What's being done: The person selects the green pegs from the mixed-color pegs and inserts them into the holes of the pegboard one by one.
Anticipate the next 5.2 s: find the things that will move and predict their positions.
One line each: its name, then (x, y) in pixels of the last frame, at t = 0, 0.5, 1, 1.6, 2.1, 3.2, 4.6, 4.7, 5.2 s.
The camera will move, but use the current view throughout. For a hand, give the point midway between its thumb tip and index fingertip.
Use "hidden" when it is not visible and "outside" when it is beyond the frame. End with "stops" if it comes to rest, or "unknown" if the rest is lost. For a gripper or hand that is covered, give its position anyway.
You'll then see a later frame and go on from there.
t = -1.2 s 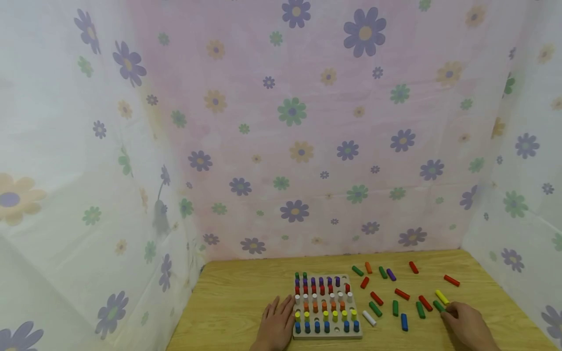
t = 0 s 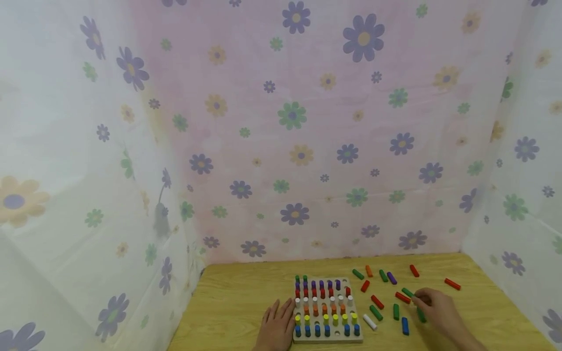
green peg: (408, 293) (390, 290) (378, 288) (364, 286) (352, 285) (334, 283) (318, 277) stops
right hand: (406, 298) (387, 294) (375, 289) (361, 285) (350, 284) (330, 279) (313, 274) stops

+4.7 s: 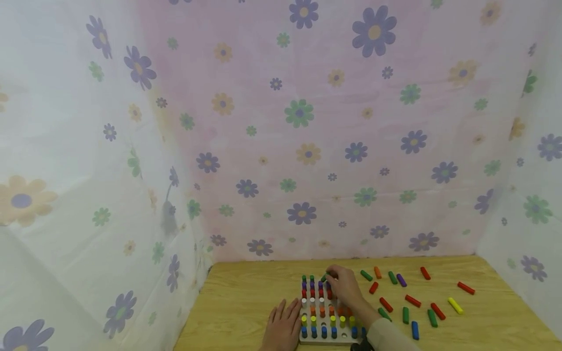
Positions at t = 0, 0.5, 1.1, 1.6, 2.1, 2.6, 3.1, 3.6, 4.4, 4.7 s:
right hand: (319, 274) (316, 274) (315, 276) (312, 277) (312, 276) (317, 276) (329, 279) (347, 282) (372, 284) (381, 283)

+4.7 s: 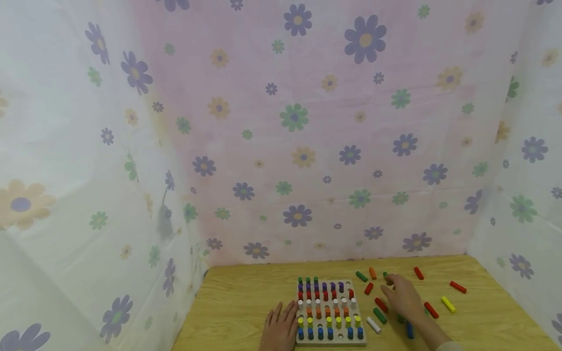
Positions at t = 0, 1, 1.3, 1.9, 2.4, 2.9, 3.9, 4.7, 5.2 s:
green peg: (386, 277) (386, 277) (385, 277) (383, 276) (382, 274) (379, 277) (365, 283) (347, 280) (337, 280)
right hand: (376, 284) (382, 284) (381, 284) (382, 283) (378, 281) (375, 282) (360, 285) (342, 282) (333, 281)

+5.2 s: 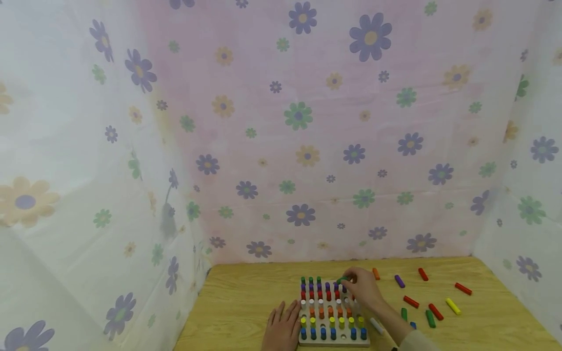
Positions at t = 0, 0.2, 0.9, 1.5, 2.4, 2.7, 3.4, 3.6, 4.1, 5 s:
green peg: (341, 281) (338, 281) (333, 278) (330, 280) stops
right hand: (336, 281) (333, 280) (327, 276) (324, 277) (323, 278) (322, 279) (319, 279) (319, 279) (332, 279) (383, 293)

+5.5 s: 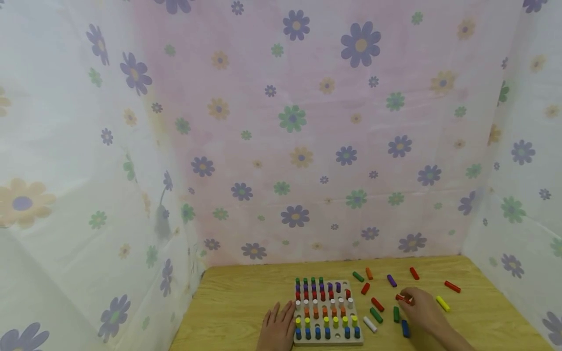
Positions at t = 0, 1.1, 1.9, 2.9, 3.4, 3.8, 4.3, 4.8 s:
green peg: hidden hidden (418, 313) (392, 299) (377, 295) (362, 292) (348, 284) (338, 279)
right hand: (392, 299) (413, 312) (411, 318) (385, 302) (367, 295) (356, 290) (342, 284) (330, 277)

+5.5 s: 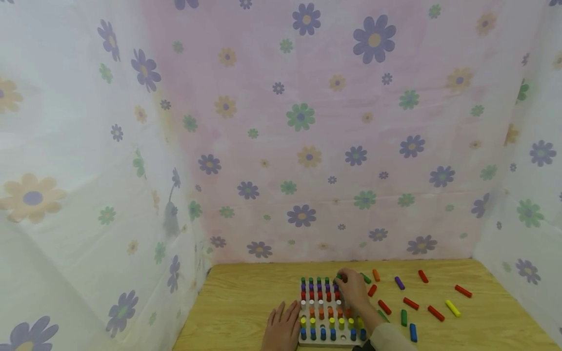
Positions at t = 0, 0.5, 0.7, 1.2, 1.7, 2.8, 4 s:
right hand: (330, 276) (330, 277) (330, 276) (328, 278) (328, 279) (363, 279) (361, 285)

